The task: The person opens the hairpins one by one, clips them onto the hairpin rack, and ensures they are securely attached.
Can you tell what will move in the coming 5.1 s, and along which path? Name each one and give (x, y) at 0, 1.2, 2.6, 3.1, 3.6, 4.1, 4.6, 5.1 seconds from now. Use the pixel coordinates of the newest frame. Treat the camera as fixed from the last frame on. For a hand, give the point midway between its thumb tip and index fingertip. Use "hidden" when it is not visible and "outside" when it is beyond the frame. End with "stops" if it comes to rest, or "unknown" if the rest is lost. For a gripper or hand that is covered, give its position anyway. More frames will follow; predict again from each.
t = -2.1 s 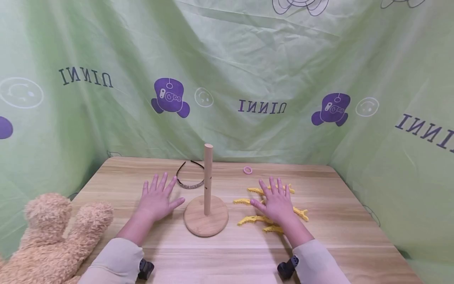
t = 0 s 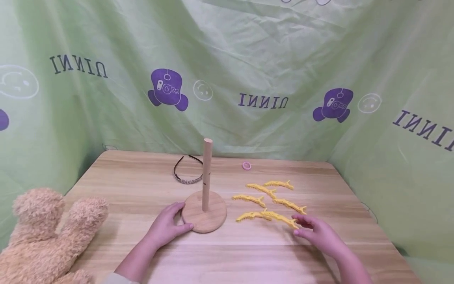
yellow hair clip: (281, 219) (216, 195) (210, 200) stops
yellow hair clip: (290, 204) (290, 204) (290, 204) (290, 204) (290, 204) (290, 205) (289, 200) (270, 192)
right hand: (293, 226) (223, 198) (244, 196) (280, 199) (298, 206) (303, 211) (303, 208) (283, 199)

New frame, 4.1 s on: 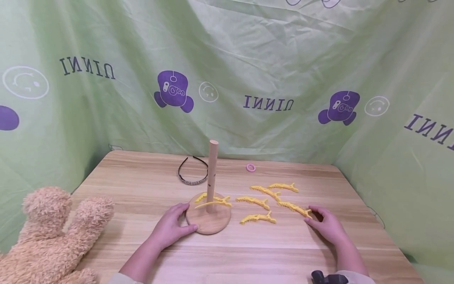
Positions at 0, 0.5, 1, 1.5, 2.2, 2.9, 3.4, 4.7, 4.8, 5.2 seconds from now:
yellow hair clip: (295, 208) (294, 202) (275, 194) (239, 190) (219, 193) (215, 196) stops
right hand: (309, 214) (308, 211) (288, 202) (252, 197) (228, 197) (226, 196) (233, 195) (269, 217) stops

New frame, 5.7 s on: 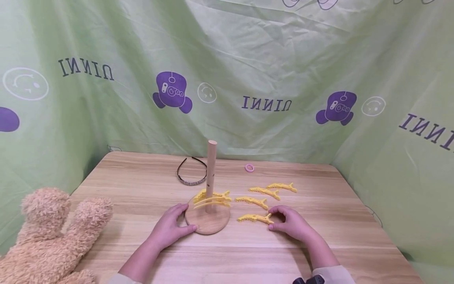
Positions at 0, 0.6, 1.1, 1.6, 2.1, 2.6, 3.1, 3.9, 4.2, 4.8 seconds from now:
yellow hair clip: (255, 218) (261, 202) (243, 186) (220, 186) (217, 189) (215, 192) stops
right hand: (268, 221) (275, 204) (259, 192) (235, 190) (228, 191) (226, 192) (226, 192) (258, 194) (261, 198) (264, 203)

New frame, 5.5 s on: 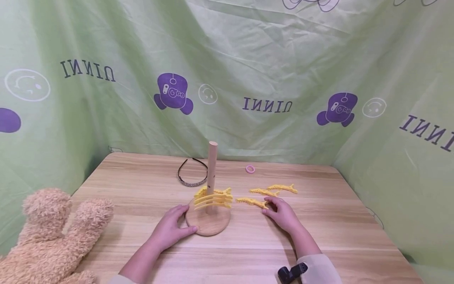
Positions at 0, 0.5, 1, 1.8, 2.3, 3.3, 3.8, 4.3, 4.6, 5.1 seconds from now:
yellow hair clip: (253, 202) (254, 194) (248, 183) (219, 183) (217, 186) (215, 189) stops
right hand: (264, 205) (266, 198) (262, 190) (232, 188) (228, 190) (226, 189) (246, 187) (272, 191) (276, 195) (277, 195)

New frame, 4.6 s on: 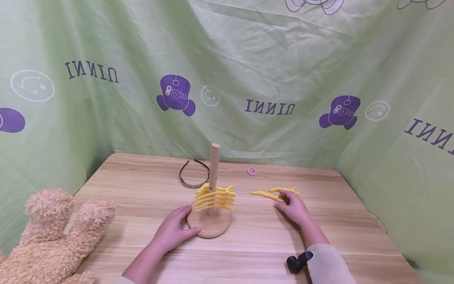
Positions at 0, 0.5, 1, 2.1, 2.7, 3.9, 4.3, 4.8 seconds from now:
yellow hair clip: (267, 195) (267, 194) (266, 194) (248, 178) (223, 181) (218, 185) stops
right hand: (278, 197) (279, 197) (278, 199) (265, 188) (237, 188) (230, 188) (229, 187) (247, 182)

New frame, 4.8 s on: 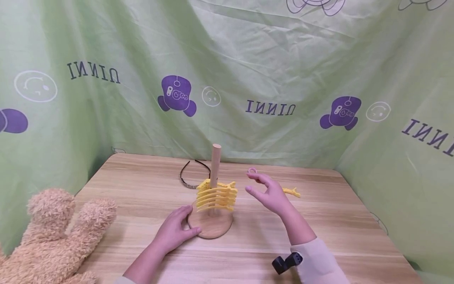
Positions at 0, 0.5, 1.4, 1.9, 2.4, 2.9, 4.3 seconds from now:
yellow hair clip: (289, 191) (289, 191) (286, 190) (282, 191) (274, 189) (262, 180) hidden
right hand: (248, 182) (275, 185) (295, 192) (293, 198) (286, 196) (277, 186) unknown

